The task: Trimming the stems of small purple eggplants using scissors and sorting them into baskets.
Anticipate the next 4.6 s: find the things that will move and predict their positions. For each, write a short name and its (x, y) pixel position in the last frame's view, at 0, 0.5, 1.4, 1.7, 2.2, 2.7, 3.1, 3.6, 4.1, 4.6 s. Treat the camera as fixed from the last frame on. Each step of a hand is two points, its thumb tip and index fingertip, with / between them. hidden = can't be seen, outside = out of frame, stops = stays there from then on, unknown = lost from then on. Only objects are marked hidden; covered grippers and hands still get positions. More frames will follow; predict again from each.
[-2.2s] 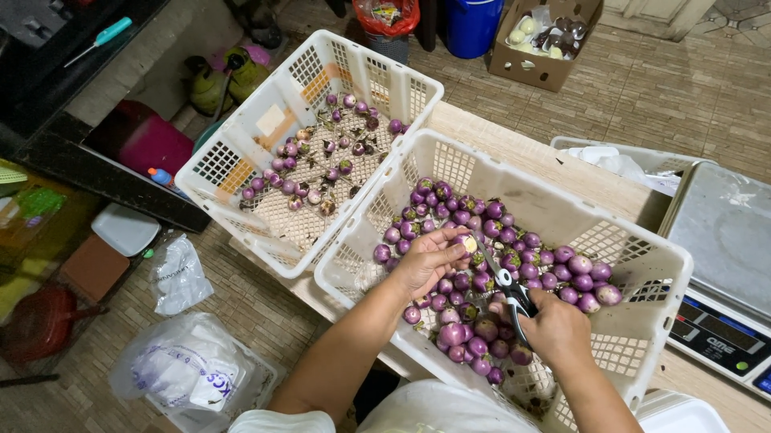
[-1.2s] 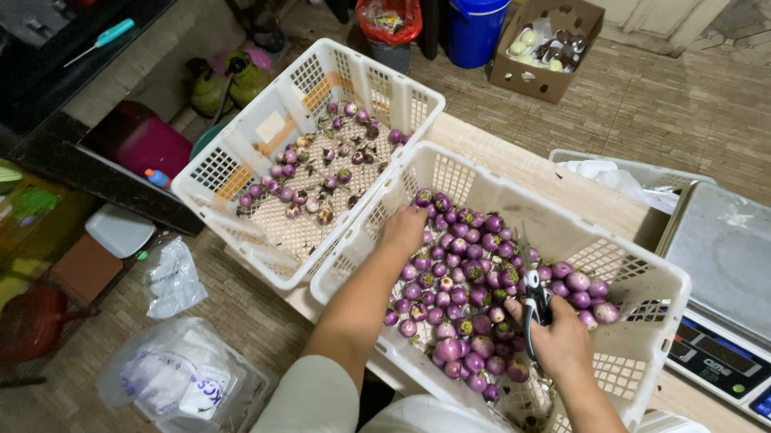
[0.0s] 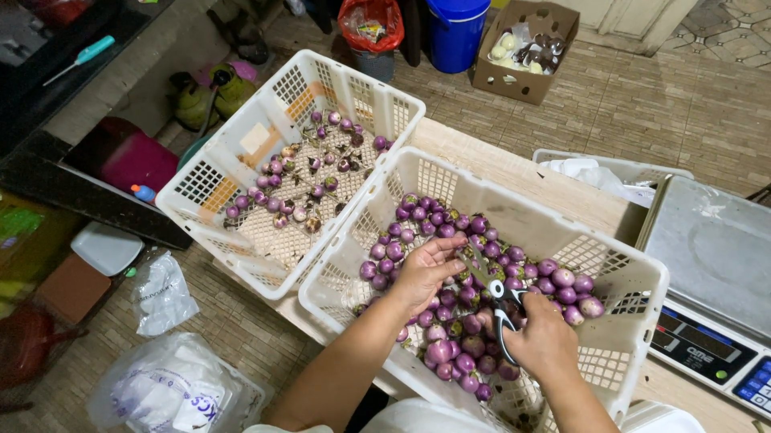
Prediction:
black and white scissors: (496, 290) (497, 287) (496, 290) (493, 291) (494, 292) (490, 294) (489, 295) (490, 294) (503, 282) (549, 282)
left hand: (462, 268)/(463, 243) (459, 262)/(461, 237) (457, 260)/(460, 236) (455, 254)/(464, 239) (453, 249)/(458, 253) (450, 245)/(473, 252) (451, 244)/(476, 256) (450, 235)/(462, 244) (450, 252)/(453, 228) (473, 350)/(485, 289)
right hand: (489, 313)/(516, 318) (487, 315)/(506, 326) (510, 322)/(513, 323) (481, 317)/(505, 323) (499, 318)/(506, 324) (490, 319)/(512, 328) (481, 324)/(511, 326) (481, 321)/(497, 327) (496, 311)/(509, 309) (524, 291)/(531, 306)

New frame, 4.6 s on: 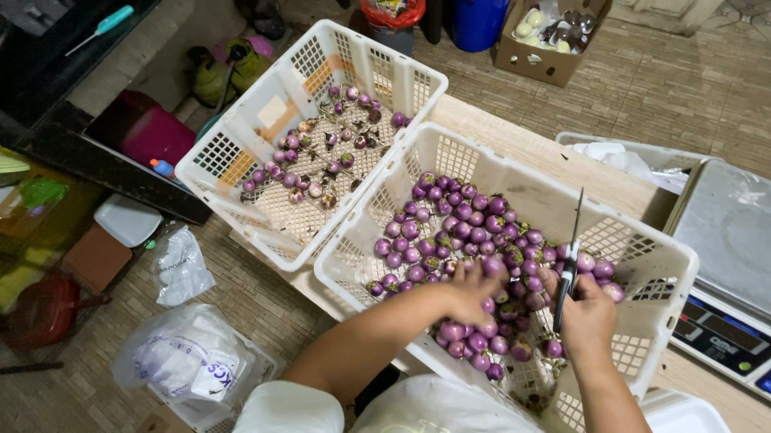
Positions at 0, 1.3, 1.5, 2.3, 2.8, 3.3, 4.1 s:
black and white scissors: (570, 265) (516, 271) (515, 270) (521, 268) (518, 269) (511, 274) (506, 279)
small purple eggplant: hidden hidden hidden hidden (476, 222) (473, 243) (468, 249)
left hand: (488, 328)/(503, 270) (481, 242)/(482, 226) (495, 257)/(492, 243) (429, 228)/(431, 202) (477, 233)/(483, 217) (492, 260)/(489, 252) (485, 267)/(480, 261)
right hand: (544, 272)/(549, 288) (512, 299)/(533, 308) (500, 294)/(530, 299) (530, 302)/(536, 312) (528, 307)/(542, 288) (523, 315)/(527, 315) (515, 314)/(525, 316)

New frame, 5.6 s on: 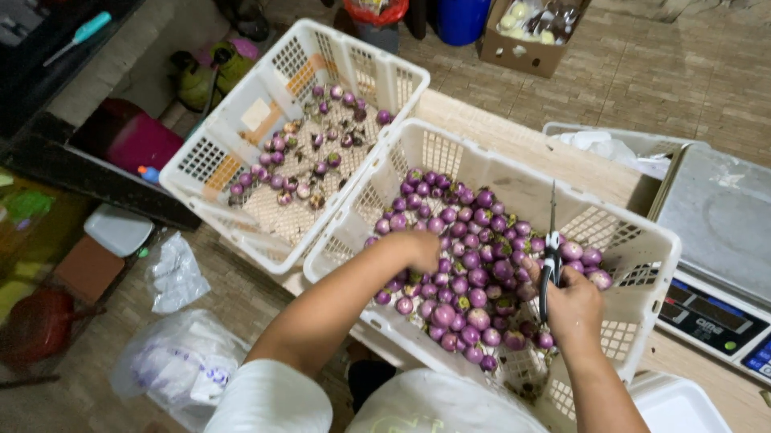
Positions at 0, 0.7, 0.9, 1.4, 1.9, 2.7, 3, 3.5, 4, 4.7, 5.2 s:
black and white scissors: (552, 244) (545, 246) (547, 244) (540, 245) (501, 264) (514, 256) (517, 255) (511, 257) (498, 265) (551, 242) (541, 244)
small purple eggplant: hidden hidden hidden hidden hidden hidden hidden hidden hidden (479, 275) (488, 293)
left hand: (428, 274)/(429, 267) (433, 280)/(440, 280) (427, 279)/(430, 280) (421, 300)/(426, 285) (467, 243)/(472, 217) (436, 250)/(449, 216) (439, 268)/(446, 266) (461, 233)/(461, 213) (473, 253)/(474, 233) (463, 279)/(474, 268) (490, 313)/(502, 291)
right hand: (525, 266)/(540, 285) (524, 271)/(537, 286) (528, 274)/(540, 287) (518, 273)/(530, 285) (499, 300)/(525, 299) (508, 295)/(526, 298) (508, 292)/(527, 297) (498, 291)/(520, 292) (495, 303)/(519, 301) (527, 275)/(537, 283) (518, 275)/(534, 285)

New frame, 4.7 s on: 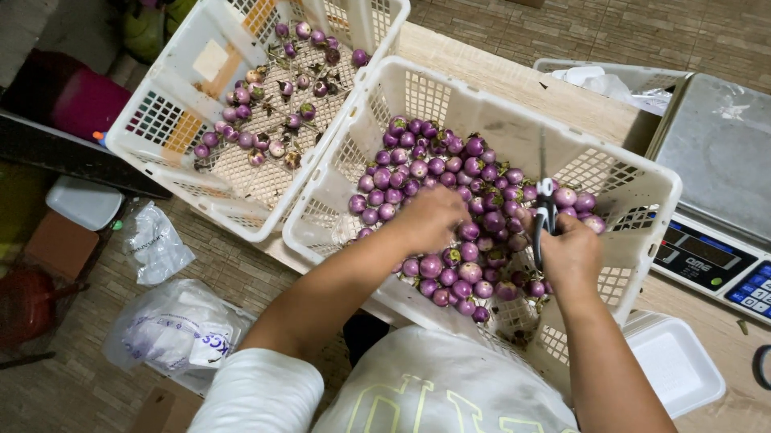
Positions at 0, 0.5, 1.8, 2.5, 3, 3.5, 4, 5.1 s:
black and white scissors: (545, 191) (534, 194) (507, 211) (580, 193) (584, 194) (566, 189) (499, 214) (500, 210)
small purple eggplant: (469, 231) (479, 249) (459, 207) hidden hidden hidden hidden hidden
small purple eggplant: hidden hidden hidden hidden hidden (473, 166) (455, 178) (468, 186)
left hand: (452, 236)/(464, 224) (482, 269)/(493, 246) (462, 221)/(470, 196) (482, 252)/(488, 211) (447, 176)/(450, 169) (477, 166)/(466, 154) (466, 192)/(458, 161) (478, 197)/(471, 174)
right hand: (519, 228)/(530, 235) (510, 229)/(526, 237) (499, 256)/(515, 246) (543, 206)/(547, 232) (546, 204)/(549, 230) (527, 214)/(541, 240) (493, 249)/(525, 245) (497, 254)/(514, 255)

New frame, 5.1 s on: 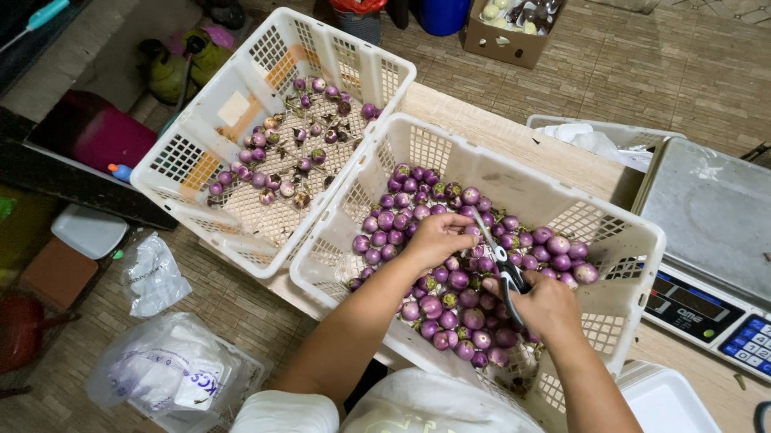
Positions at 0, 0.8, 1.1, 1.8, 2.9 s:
black and white scissors: (499, 255) (552, 239) (556, 238) (503, 255) (468, 237)
small purple eggplant: hidden hidden (474, 251) (468, 234) hidden
left hand: (478, 242)/(471, 220) (478, 273)/(466, 261) (478, 269)/(479, 247) (469, 223)/(474, 215) (479, 248)/(481, 249)
right hand: (496, 297)/(513, 299) (527, 262)/(538, 282) (530, 259)/(542, 281) (497, 291)/(529, 285) (480, 292)/(491, 265)

